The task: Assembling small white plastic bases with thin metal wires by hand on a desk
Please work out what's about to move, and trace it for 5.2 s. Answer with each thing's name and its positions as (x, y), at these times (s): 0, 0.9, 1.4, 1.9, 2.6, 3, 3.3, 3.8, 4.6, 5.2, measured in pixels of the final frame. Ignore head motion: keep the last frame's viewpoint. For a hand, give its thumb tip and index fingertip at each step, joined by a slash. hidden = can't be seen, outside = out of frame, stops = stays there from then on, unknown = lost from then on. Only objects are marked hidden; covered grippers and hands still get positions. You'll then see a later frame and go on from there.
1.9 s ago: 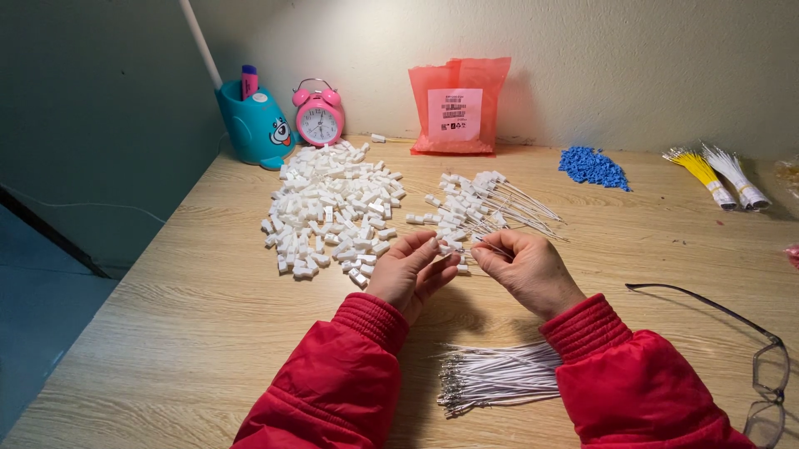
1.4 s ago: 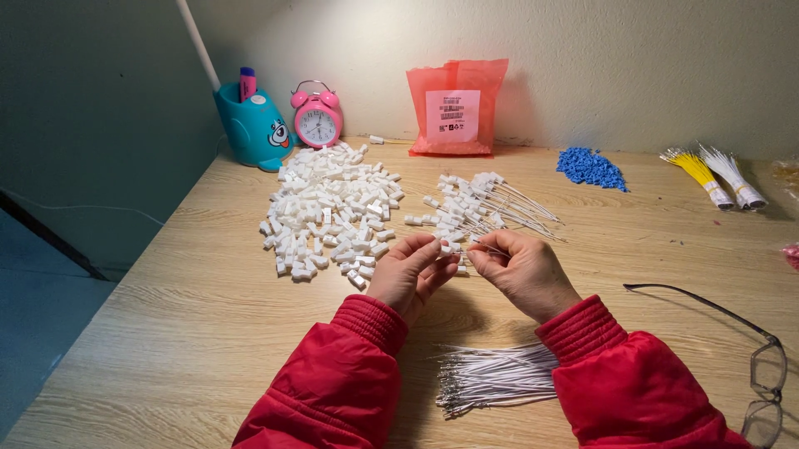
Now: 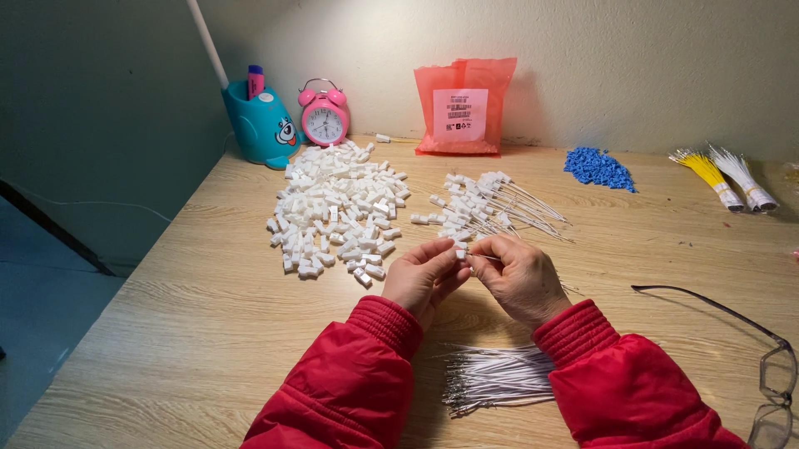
small white plastic base: (461, 252) (461, 274) (451, 266) hidden hidden hidden hidden hidden hidden hidden
thin white wire with metal tip: (472, 256) (488, 276) (472, 262) hidden hidden hidden hidden hidden hidden hidden
thin white wire with metal tip: (487, 257) (487, 232) (480, 252) (476, 258) (472, 259) (469, 260) (470, 258) hidden hidden hidden
small bunch of thin white wires: hidden hidden hidden hidden hidden hidden hidden hidden (484, 356) (481, 292)
left hand: (457, 254)/(452, 246) (399, 247)/(401, 249) (438, 251)/(446, 236) (442, 257)/(448, 244) (444, 256)/(445, 243) (447, 253)/(449, 247) (451, 252)/(451, 248) (446, 256)/(440, 235) (452, 281)/(458, 263) (418, 238)/(450, 240)
right hand: (471, 257)/(470, 253) (488, 242)/(481, 244) (483, 258)/(476, 261) (483, 253)/(479, 251) (479, 258)/(474, 256) (475, 258)/(470, 256) (471, 255)/(468, 254) (468, 276)/(461, 268) (485, 366)/(501, 354) (490, 294)/(484, 306)

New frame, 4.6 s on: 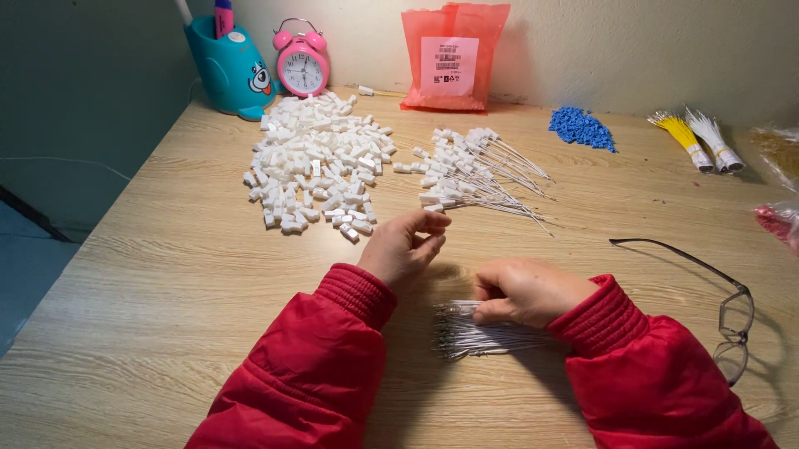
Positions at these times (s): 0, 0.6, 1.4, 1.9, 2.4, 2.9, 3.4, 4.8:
small bunch of thin white wires: (472, 308) (470, 246) (489, 221) (491, 214) (490, 211) (487, 210) (486, 214) (480, 217)
small white plastic base: hidden hidden hidden (440, 221) (465, 234) (433, 210) (444, 211) (453, 221)
left hand: (441, 236)/(447, 218) (410, 190)/(440, 195) (375, 212)/(370, 213) (438, 222)/(440, 212) (472, 235)/(479, 217) (439, 210)/(438, 198) (437, 207)/(437, 203) (446, 214)/(446, 212)
right hand: (474, 317)/(489, 306) (480, 247)/(473, 259) (484, 234)/(480, 237) (482, 223)/(478, 226) (470, 217)/(474, 223) (478, 220)/(475, 230) (478, 222)/(480, 234) (482, 225)/(483, 233)

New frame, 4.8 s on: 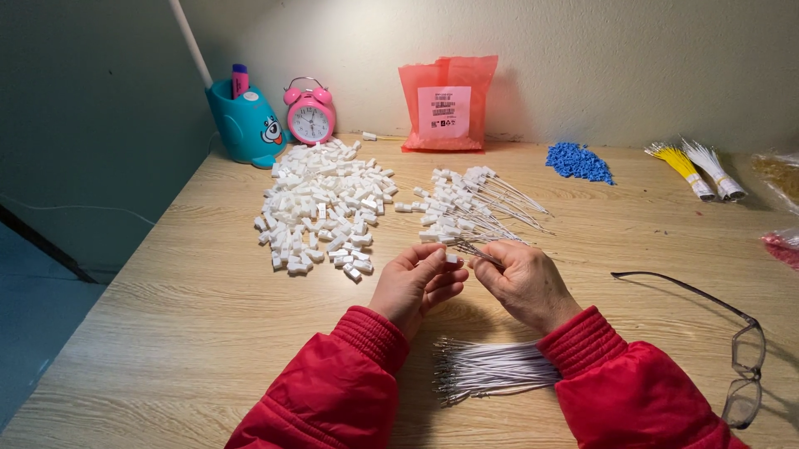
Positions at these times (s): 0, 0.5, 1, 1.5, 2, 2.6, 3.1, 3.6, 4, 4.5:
small bunch of thin white wires: (477, 253) (477, 256) (476, 253) (483, 228) (484, 246) (466, 262) (481, 255) (489, 249) stops
left hand: (443, 252)/(444, 249) (447, 254)/(447, 252) (450, 252)/(448, 249) (366, 239)/(366, 242) (386, 232)/(390, 226) (453, 269)/(452, 262) (447, 266)/(447, 261) (433, 257)/(435, 250) stops
right hand: (479, 261)/(480, 269) (474, 264)/(474, 271) (472, 257)/(470, 266) (490, 236)/(482, 236) (484, 256)/(492, 268) (465, 268)/(466, 285) (464, 271)/(463, 272) (482, 262)/(479, 264) stops

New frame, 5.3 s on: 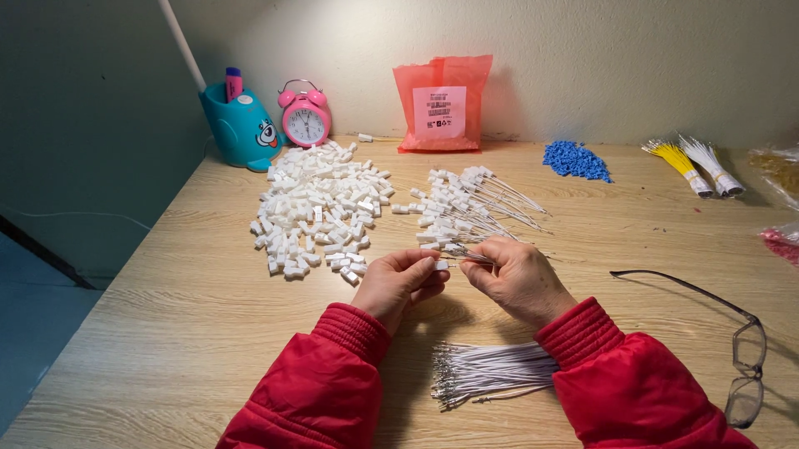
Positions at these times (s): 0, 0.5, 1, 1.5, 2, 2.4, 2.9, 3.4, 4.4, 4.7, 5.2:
small bunch of thin white wires: (473, 256) (468, 256) (468, 255) (482, 225) (469, 249) stops
small white plastic base: (441, 264) (445, 264) (443, 259) (447, 256) (453, 254) (449, 254) hidden hidden hidden hidden hidden
small white plastic base: hidden hidden hidden hidden (379, 266) (393, 265) (412, 262) (432, 260) (437, 259) stops
left hand: (434, 261)/(437, 255) (438, 261)/(440, 255) (436, 257)/(438, 245) (370, 271)/(370, 257) (375, 271)/(378, 262) (388, 269)/(383, 264) (441, 265)/(446, 257) (432, 262)/(438, 246) (434, 252)/(427, 253) stops
right hand: (467, 266)/(465, 267) (464, 268)/(462, 269) (465, 263)/(459, 264) (490, 230)/(480, 227) (472, 255)/(469, 269) (473, 263)/(464, 271) (465, 271)/(463, 278) (464, 266)/(464, 272) stops

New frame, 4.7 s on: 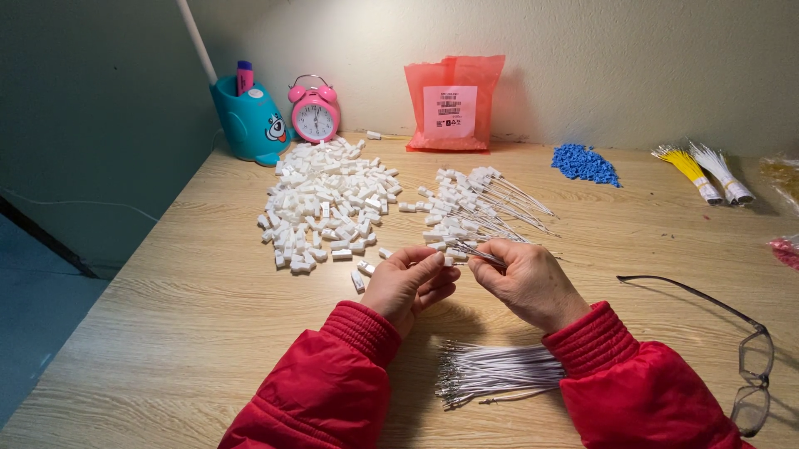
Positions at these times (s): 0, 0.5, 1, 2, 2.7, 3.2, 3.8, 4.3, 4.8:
small bunch of thin white wires: (481, 254) (479, 254) (476, 256) (465, 263) (486, 230) (472, 247) (470, 243) (483, 253) (477, 256)
small white plastic base: (386, 253) (386, 253) (386, 253) (386, 253) hidden hidden hidden (439, 260) (440, 252)
left hand: (443, 253)/(435, 253) (443, 254)/(437, 255) (442, 256)/(439, 255) (445, 262)/(443, 261) (393, 254)/(392, 254) (448, 266)/(453, 260) (454, 266)/(453, 262) (434, 254)/(437, 249) (433, 250)/(436, 244)
right hand: (475, 264)/(471, 267) (472, 264)/(470, 268) (470, 264)/(471, 265) (461, 265)/(462, 268) (495, 234)/(485, 231) (473, 255)/(474, 271) (471, 255)/(469, 269) (474, 265)/(472, 266) (468, 263)/(471, 263)

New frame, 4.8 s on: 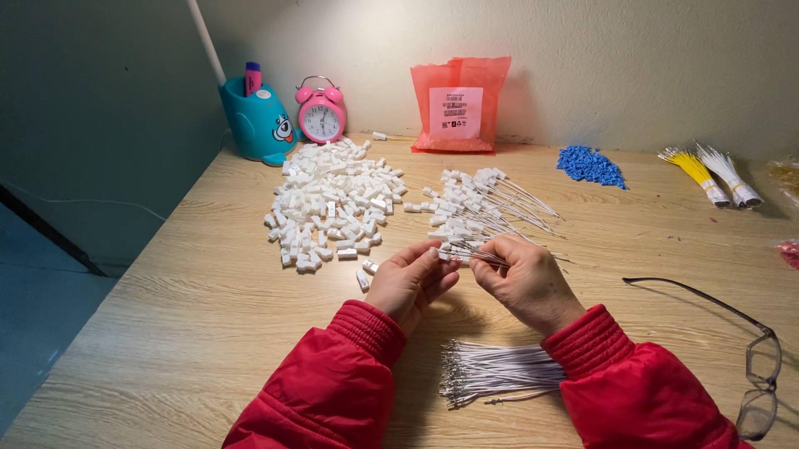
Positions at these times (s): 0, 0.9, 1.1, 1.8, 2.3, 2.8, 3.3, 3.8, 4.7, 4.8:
small bunch of thin white wires: (482, 256) (473, 261) (473, 255) (484, 231) (469, 247) (483, 246) (487, 246) (478, 252) (473, 259) (473, 258)
small white plastic base: (444, 252) (454, 260) (455, 255) (463, 266) (463, 266) (463, 266) (463, 266) (463, 266) hidden hidden
small white plastic base: (371, 267) (371, 267) (371, 267) hidden hidden (443, 258) (446, 257) (450, 259) stops
left hand: (437, 250)/(440, 244) (452, 258)/(450, 255) (451, 255)/(448, 249) (374, 263)/(373, 271) (445, 258)/(450, 254) (445, 263)/(444, 249) (444, 263)/(445, 251) (446, 264)/(447, 252) stops
right hand: (473, 263)/(476, 263) (469, 268)/(469, 268) (471, 260)/(466, 259) (486, 242)/(476, 248) (474, 256)/(473, 271) (476, 260)/(474, 258) (482, 261)/(478, 258) (474, 265)/(471, 262) (467, 264)/(462, 264) (467, 264)/(462, 263)

